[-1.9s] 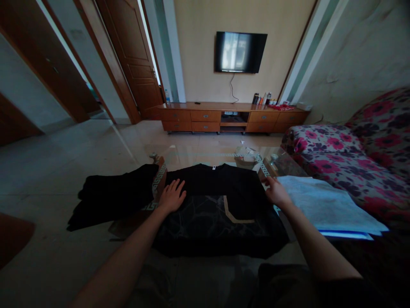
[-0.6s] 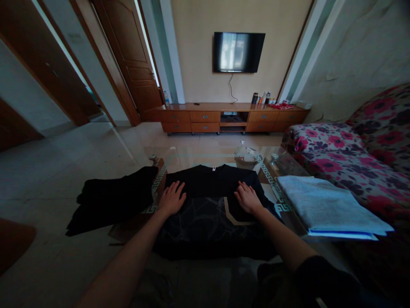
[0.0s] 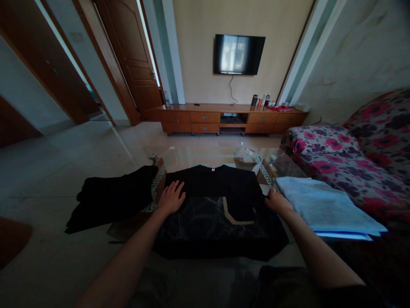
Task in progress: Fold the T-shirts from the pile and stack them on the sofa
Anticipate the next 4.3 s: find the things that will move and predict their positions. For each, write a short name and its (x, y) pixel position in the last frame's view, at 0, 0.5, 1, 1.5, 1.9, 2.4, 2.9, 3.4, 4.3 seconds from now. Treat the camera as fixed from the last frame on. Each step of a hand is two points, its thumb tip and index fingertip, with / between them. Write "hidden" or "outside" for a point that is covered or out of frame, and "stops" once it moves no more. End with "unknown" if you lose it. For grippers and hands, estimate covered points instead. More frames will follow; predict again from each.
right hand: (267, 200)/(269, 196) (270, 199)/(270, 198) (261, 184)/(264, 189) unknown

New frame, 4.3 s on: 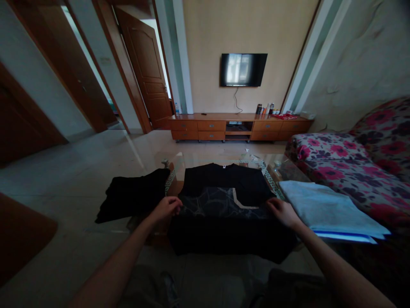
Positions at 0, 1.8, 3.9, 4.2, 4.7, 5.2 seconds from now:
black T-shirt with patterned chest band: (225, 210) (225, 220) (228, 218) (226, 208) (226, 206) (226, 205)
left hand: (181, 202)/(181, 207) (177, 221)/(178, 224) (137, 243)/(143, 239) (157, 213)/(164, 205) (183, 199)/(180, 189) (181, 208)/(181, 206)
right hand: (268, 205)/(266, 204) (284, 219)/(283, 225) (317, 226)/(309, 222) (292, 207)/(290, 201) (273, 204)/(273, 198) (275, 211)/(273, 202)

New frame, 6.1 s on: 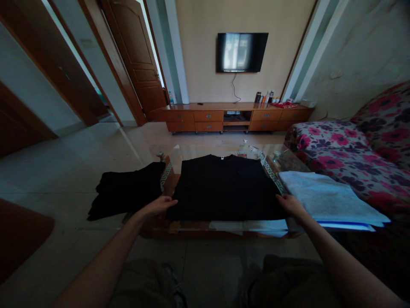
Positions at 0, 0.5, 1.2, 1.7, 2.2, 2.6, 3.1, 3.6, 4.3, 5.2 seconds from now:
left hand: (179, 202)/(174, 206) (175, 206)/(168, 209) (173, 216)/(161, 216) (167, 216)/(165, 213) (210, 213)/(213, 200) (220, 208)/(219, 194) (222, 208)/(222, 192) (222, 211)/(223, 194) (190, 199)/(186, 188) (203, 189)/(200, 179)
right hand: (277, 195)/(279, 203) (281, 196)/(281, 204) (276, 203)/(285, 207) (278, 206)/(285, 205) (246, 206)/(250, 192) (227, 205)/(229, 190) (218, 201)/(222, 187) (220, 207)/(220, 193) (259, 203)/(265, 193) (235, 189)/(238, 179)

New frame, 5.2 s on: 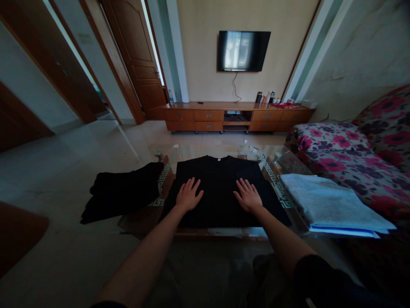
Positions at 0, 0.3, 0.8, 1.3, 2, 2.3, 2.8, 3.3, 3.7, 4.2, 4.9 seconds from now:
black T-shirt with patterned chest band: (220, 192) (220, 192) (220, 192) (220, 194) (217, 196) (217, 194) (223, 202) stops
left hand: (202, 192)/(199, 181) (191, 190)/(182, 180) (187, 189)/(176, 181) (183, 174)/(175, 168) (183, 165)/(181, 157) (184, 162)/(184, 160) (170, 187)/(172, 183) (190, 213)/(196, 206) (198, 216)/(202, 214) (196, 219)/(199, 218) (197, 206)/(196, 186)
right hand: (235, 192)/(238, 182) (255, 193)/(262, 183) (258, 192)/(266, 184) (257, 173)/(264, 171) (251, 166)/(253, 159) (253, 161)/(253, 160) (274, 185)/(272, 182) (258, 215)/(248, 204) (257, 215)/(251, 211) (259, 215)/(254, 212) (255, 203)/(256, 188)

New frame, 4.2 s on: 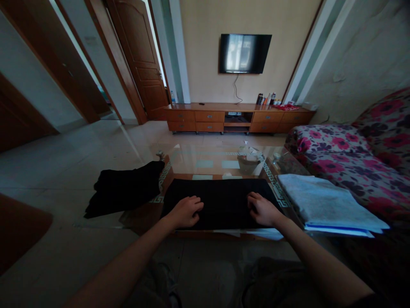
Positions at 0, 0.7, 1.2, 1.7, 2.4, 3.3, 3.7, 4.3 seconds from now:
left hand: (195, 215)/(198, 214) (196, 203)/(196, 184) (205, 192)/(204, 180) (215, 189)/(215, 177) (206, 187)/(202, 176) (193, 187)/(192, 176) (203, 191)/(205, 179) (210, 198)/(212, 187)
right hand: (255, 212)/(251, 209) (252, 201)/(253, 187) (232, 190)/(236, 180) (212, 182)/(215, 173) (240, 184)/(243, 176) (248, 184)/(253, 176) (240, 187)/(243, 176) (228, 194)/(230, 184)

